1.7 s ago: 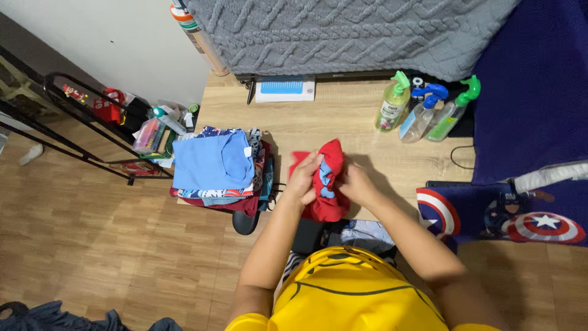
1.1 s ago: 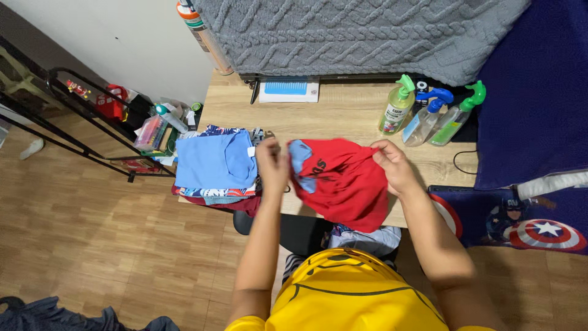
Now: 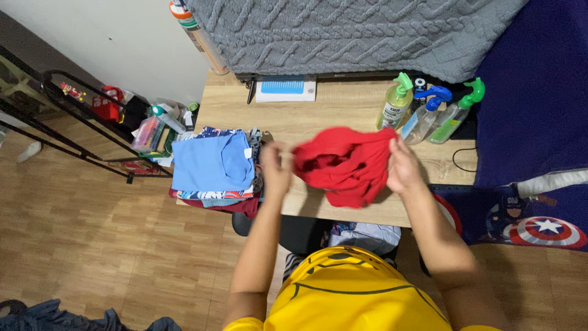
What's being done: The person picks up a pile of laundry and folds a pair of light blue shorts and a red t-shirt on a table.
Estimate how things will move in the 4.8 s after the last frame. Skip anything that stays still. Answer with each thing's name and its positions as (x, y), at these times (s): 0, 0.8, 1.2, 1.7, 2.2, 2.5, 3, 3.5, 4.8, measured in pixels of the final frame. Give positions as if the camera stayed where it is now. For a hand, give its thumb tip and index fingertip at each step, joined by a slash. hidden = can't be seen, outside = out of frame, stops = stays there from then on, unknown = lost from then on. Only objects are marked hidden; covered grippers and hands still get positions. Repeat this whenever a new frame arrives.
red t-shirt: (347, 166) (335, 187) (338, 182) (341, 185) (339, 191) (339, 188) (350, 179) (332, 188) (336, 189)
left hand: (289, 155)/(284, 148) (309, 152)/(326, 150) (327, 179)/(317, 159) (313, 174)/(331, 166) (317, 186)/(337, 163) (335, 191)/(335, 191) (324, 204)/(318, 197) (326, 185)/(324, 172) (311, 164)/(318, 155)
right hand: (392, 137)/(382, 127) (340, 177)/(337, 164) (350, 165)/(342, 164) (376, 143)/(358, 145) (357, 166)/(356, 155) (346, 171)/(342, 165) (362, 149)/(365, 135) (354, 159)/(351, 161) (360, 161)/(360, 157)

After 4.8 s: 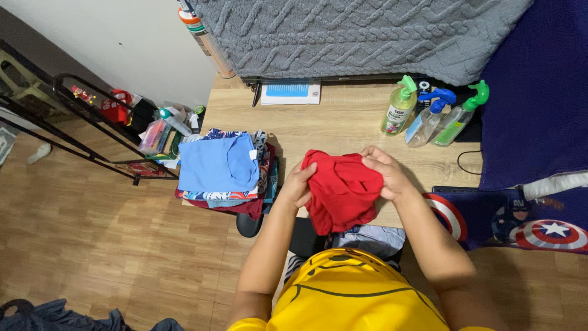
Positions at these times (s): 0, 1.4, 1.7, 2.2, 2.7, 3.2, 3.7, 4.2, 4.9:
red t-shirt: (341, 189) (337, 175) (331, 172) (334, 178) (342, 175) (344, 167) (338, 171) (335, 184) (334, 194)
left hand: (316, 164)/(323, 155) (299, 165)/(299, 154) (321, 170)/(305, 134) (270, 141)/(267, 116) (343, 227)/(341, 204) (322, 163)/(328, 157) (309, 168)/(306, 168) (337, 179)/(342, 173) (299, 181)/(301, 171)
right hand: (365, 162)/(365, 158) (380, 141)/(398, 114) (341, 190)/(351, 139) (366, 157)/(370, 139) (357, 182)/(357, 168) (353, 185)/(358, 172) (392, 167)/(395, 162) (381, 161)/(365, 165) (372, 158)/(358, 161)

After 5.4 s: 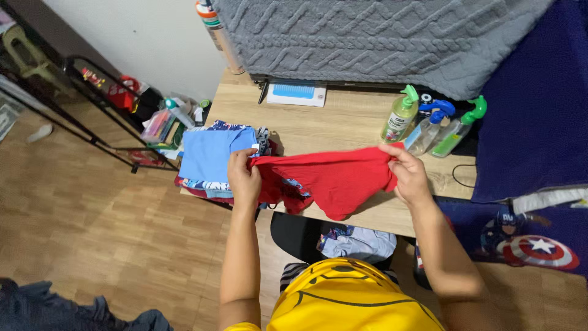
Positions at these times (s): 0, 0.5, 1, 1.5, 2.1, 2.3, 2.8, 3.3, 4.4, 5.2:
red t-shirt: (331, 179) (353, 178) (363, 167) (351, 148) (352, 179) (352, 169) (353, 163) (353, 169) (343, 171) (332, 169)
left hand: (250, 167)/(254, 152) (290, 180)/(288, 163) (286, 134)/(310, 146) (304, 149)/(286, 122) (307, 224)/(305, 199) (306, 203)/(304, 177) (321, 170)/(324, 151) (309, 175)/(319, 165) (278, 163)/(287, 151) (265, 145)/(241, 125)
right hand: (384, 163)/(381, 144) (434, 153)/(442, 148) (445, 140)/(445, 142) (426, 158)/(424, 160) (416, 191)/(429, 187) (427, 174)/(437, 173) (338, 192)/(336, 171) (370, 158)/(357, 155) (362, 187)/(362, 169) (391, 192)/(392, 177)

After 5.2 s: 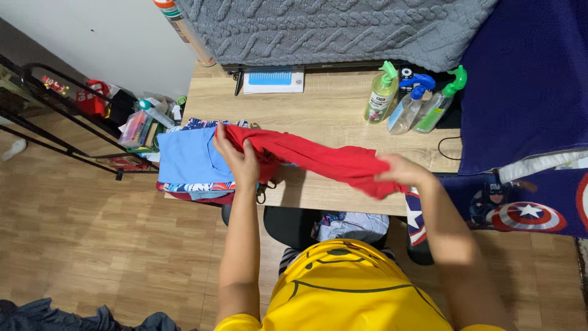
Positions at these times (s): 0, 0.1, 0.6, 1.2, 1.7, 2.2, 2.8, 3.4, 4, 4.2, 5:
red t-shirt: (317, 159) (319, 154) (325, 169) (343, 164) (343, 162) (350, 150) (353, 150) (350, 157) (347, 159) (350, 162) (335, 165)
left hand: (247, 141)/(219, 123) (246, 144)/(219, 125) (268, 155)/(247, 133) (265, 164)/(269, 154) (263, 151)/(261, 148) (270, 138)/(277, 127) (280, 176)/(284, 177) (319, 192)/(311, 171) (294, 160)/(285, 148) (297, 166)/(293, 161) (318, 206)/(312, 183)
right hand: (377, 177)/(377, 162) (390, 150)/(382, 146) (391, 152)/(404, 131) (420, 150)/(422, 143) (430, 154)/(430, 147) (423, 138)/(426, 128) (432, 170)/(421, 158) (371, 183)/(375, 176) (326, 162)/(329, 152) (324, 158)/(323, 152) (368, 170)/(368, 165)

